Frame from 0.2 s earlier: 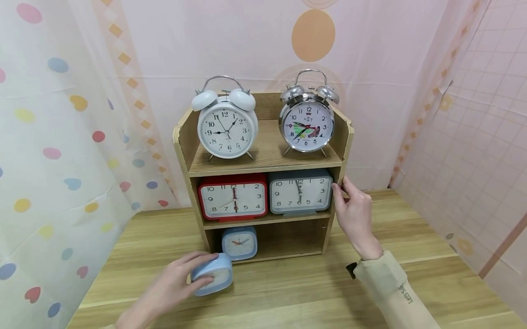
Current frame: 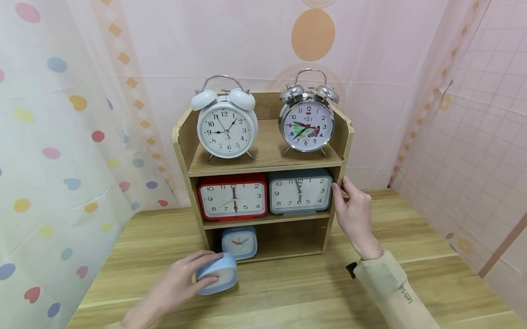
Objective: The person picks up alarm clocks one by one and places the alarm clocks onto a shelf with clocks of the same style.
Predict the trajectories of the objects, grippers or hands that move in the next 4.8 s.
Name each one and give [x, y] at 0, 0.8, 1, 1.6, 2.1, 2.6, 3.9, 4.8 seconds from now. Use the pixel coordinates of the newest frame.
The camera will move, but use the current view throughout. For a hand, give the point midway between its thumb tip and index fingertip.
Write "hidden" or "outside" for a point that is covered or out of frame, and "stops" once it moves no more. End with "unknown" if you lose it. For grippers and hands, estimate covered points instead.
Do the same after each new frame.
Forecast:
small light blue square alarm clock: [217, 273] [240, 272] [246, 271] [263, 266] [275, 263] [283, 260] [295, 245] [297, 240]
left hand: [211, 266] [233, 265] [240, 264] [256, 259] [268, 256] [275, 252] [287, 236] [288, 230]

